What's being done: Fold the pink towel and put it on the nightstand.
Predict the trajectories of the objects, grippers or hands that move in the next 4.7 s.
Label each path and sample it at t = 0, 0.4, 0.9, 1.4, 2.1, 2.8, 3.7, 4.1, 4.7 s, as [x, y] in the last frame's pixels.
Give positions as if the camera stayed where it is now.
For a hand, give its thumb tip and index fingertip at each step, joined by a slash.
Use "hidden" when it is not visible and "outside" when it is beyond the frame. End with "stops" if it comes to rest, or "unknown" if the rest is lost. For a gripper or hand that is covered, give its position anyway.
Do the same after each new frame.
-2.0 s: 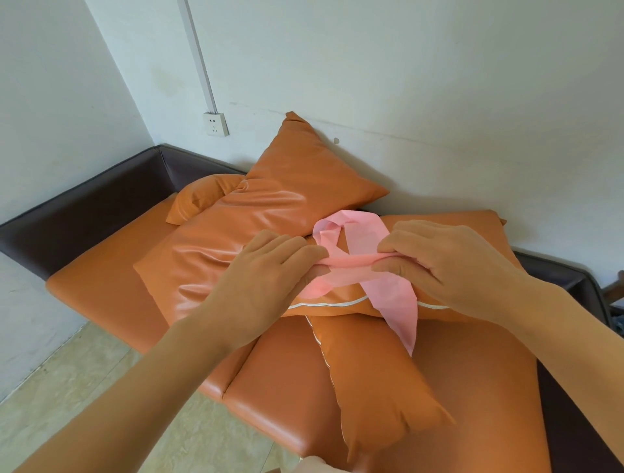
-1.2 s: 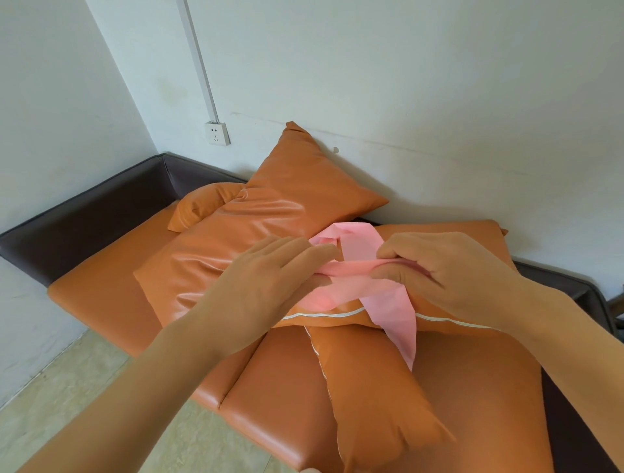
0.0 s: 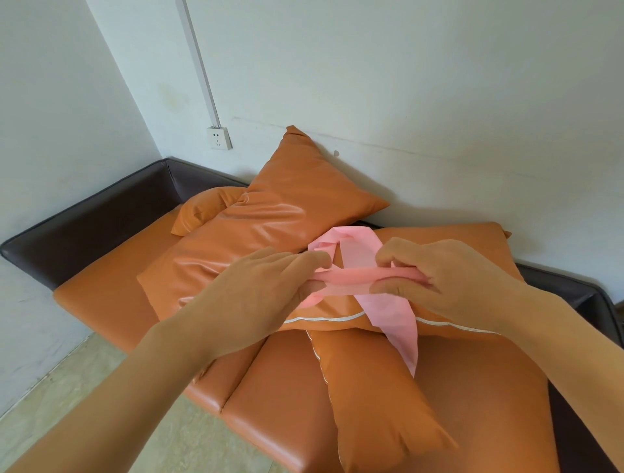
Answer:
pink towel: [359, 279] [355, 272] [351, 273] [350, 270] [366, 297] [365, 323] [335, 358] [326, 355] [325, 347]
left hand: [324, 279]/[327, 267] [320, 263]/[322, 248] unknown
right hand: [376, 291]/[383, 272] [379, 255]/[381, 269] [379, 261]/[374, 261] [367, 253]/[369, 260] [389, 265]/[383, 263] [387, 302]/[380, 290] [353, 295]/[345, 289] [334, 322]/[329, 294] [330, 317]/[324, 298]

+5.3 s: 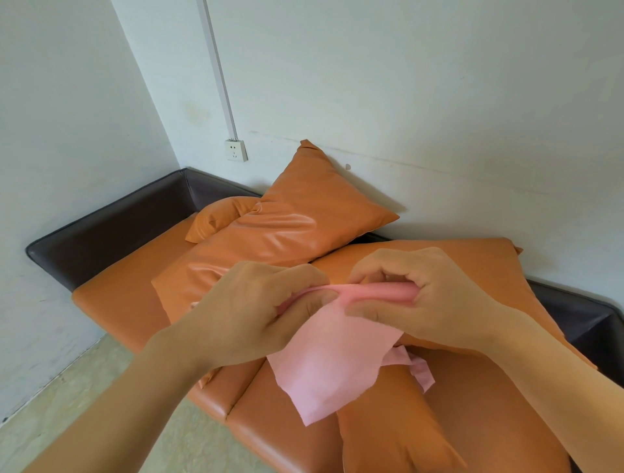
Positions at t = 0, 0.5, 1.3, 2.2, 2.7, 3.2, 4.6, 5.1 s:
pink towel: [340, 332] [346, 328] [351, 312] [358, 315] [355, 310] [354, 314] [350, 306] [355, 299]
left hand: [329, 288]/[326, 292] [350, 294]/[340, 282] [342, 283]/[334, 272] [347, 292]/[348, 260] [351, 295]/[351, 263] [346, 300]/[340, 273] [344, 281]/[342, 260] [342, 276]/[341, 251]
right hand: [347, 306]/[343, 287] [357, 281]/[349, 287] [363, 275]/[355, 276] [361, 272]/[346, 271] [365, 271]/[354, 279] [359, 287]/[363, 295] [353, 275]/[349, 268] [364, 257]/[352, 264]

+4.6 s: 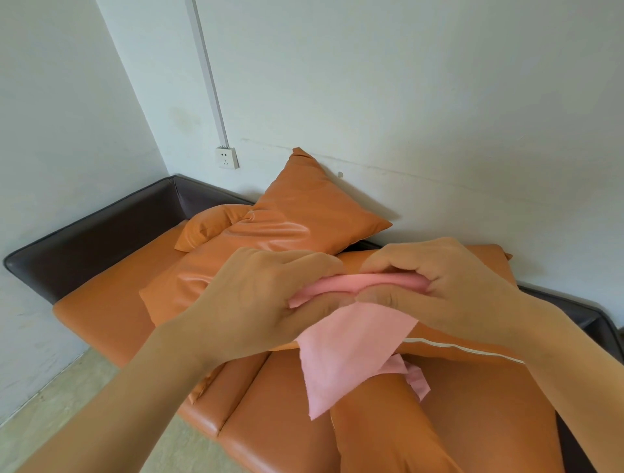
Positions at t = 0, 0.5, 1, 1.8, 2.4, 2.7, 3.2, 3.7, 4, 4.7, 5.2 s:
pink towel: [355, 324] [359, 316] [360, 314] [362, 314] [363, 318] [368, 318] [367, 314] [365, 312] [372, 313] [374, 314] [381, 315]
left hand: [349, 297]/[345, 275] [346, 292]/[343, 266] [351, 296]/[344, 270] [348, 275]/[347, 261] [349, 285]/[349, 269] [344, 277]/[346, 272] [356, 275]/[356, 268] [354, 275]/[355, 270] [364, 290]/[359, 268] [366, 289]/[365, 285] [369, 287]/[365, 285]
right hand: [358, 291]/[352, 284] [368, 273]/[355, 279] [369, 276]/[357, 277] [376, 286]/[364, 267] [369, 294]/[365, 273] [382, 290]/[370, 277] [380, 272]/[364, 272] [376, 289]/[363, 273] [384, 275]/[364, 283] [385, 310]/[375, 290] [385, 302]/[377, 276]

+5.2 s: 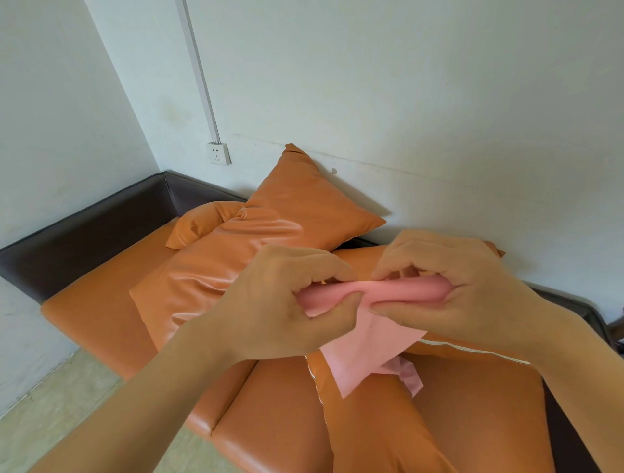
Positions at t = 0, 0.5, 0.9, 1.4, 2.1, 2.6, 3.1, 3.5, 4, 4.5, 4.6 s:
pink towel: [371, 320] [371, 317] [383, 320] [390, 313] [396, 313] [397, 315] [403, 329] [408, 327] [412, 324] [407, 319] [412, 319]
left hand: [358, 291]/[355, 289] [364, 295]/[362, 280] [370, 309]/[366, 283] [380, 299]/[373, 276] [384, 289]/[376, 275] [385, 286]/[380, 273] [393, 302]/[391, 282] [382, 305]/[384, 287] [391, 303]/[382, 283] [389, 296]/[372, 279] [389, 293]/[376, 272]
right hand: [375, 306]/[368, 279] [379, 316]/[369, 287] [387, 290]/[374, 303] [397, 280]/[386, 291] [401, 284]/[387, 284] [402, 278]/[388, 282] [413, 286]/[402, 301] [423, 296]/[398, 301] [416, 300]/[399, 299] [411, 296]/[396, 287] [415, 283]/[400, 292]

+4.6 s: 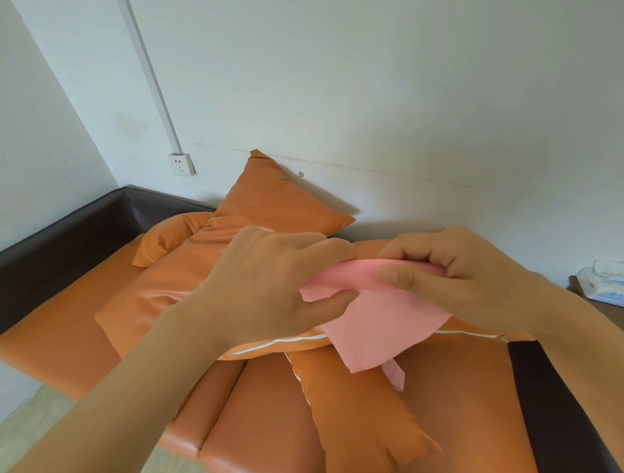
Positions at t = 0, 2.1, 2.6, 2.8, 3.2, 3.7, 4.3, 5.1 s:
pink towel: [378, 304] [379, 308] [399, 312] [399, 315] [402, 313] [413, 321] [418, 328] [419, 336]
left hand: [355, 283]/[343, 265] [364, 279]/[364, 253] [386, 288]/[386, 270] [386, 291]/[382, 267] [387, 281]/[382, 262] [414, 285]/[401, 276] [415, 308]/[415, 283] [411, 315]/[403, 303]
right hand: [377, 270]/[365, 280] [389, 296]/[368, 298] [410, 284]/[391, 279] [404, 284]/[386, 284] [406, 279]/[391, 275] [429, 287]/[420, 277] [429, 304]/[422, 292] [422, 318]/[421, 296]

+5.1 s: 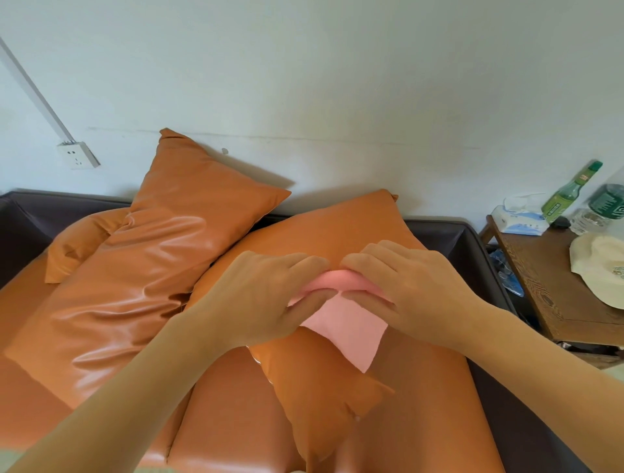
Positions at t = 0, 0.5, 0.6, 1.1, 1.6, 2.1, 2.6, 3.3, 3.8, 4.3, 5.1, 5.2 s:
pink towel: [343, 308] [353, 303] [351, 301] [352, 308] [350, 304] [347, 296] [345, 294] [352, 289] [364, 296] [364, 304] [365, 301] [370, 301]
left hand: [331, 290]/[326, 277] [337, 280]/[330, 269] [346, 284]/[334, 261] [336, 279]/[328, 278] [337, 270]/[342, 258] [323, 272]/[328, 263] [330, 262]/[322, 259] [342, 257]/[335, 244] [349, 265]/[353, 248] [353, 273]/[353, 261] [358, 260]/[355, 254] [364, 274]/[359, 250]
right hand: [343, 290]/[343, 266] [352, 285]/[349, 257] [355, 275]/[351, 258] [355, 298]/[344, 264] [354, 280]/[343, 268] [354, 267]/[351, 269] [341, 280]/[347, 260] [347, 255]/[350, 249] [366, 277]/[364, 261] [366, 279]/[362, 265] [369, 269]/[360, 261] [375, 266]/[361, 263]

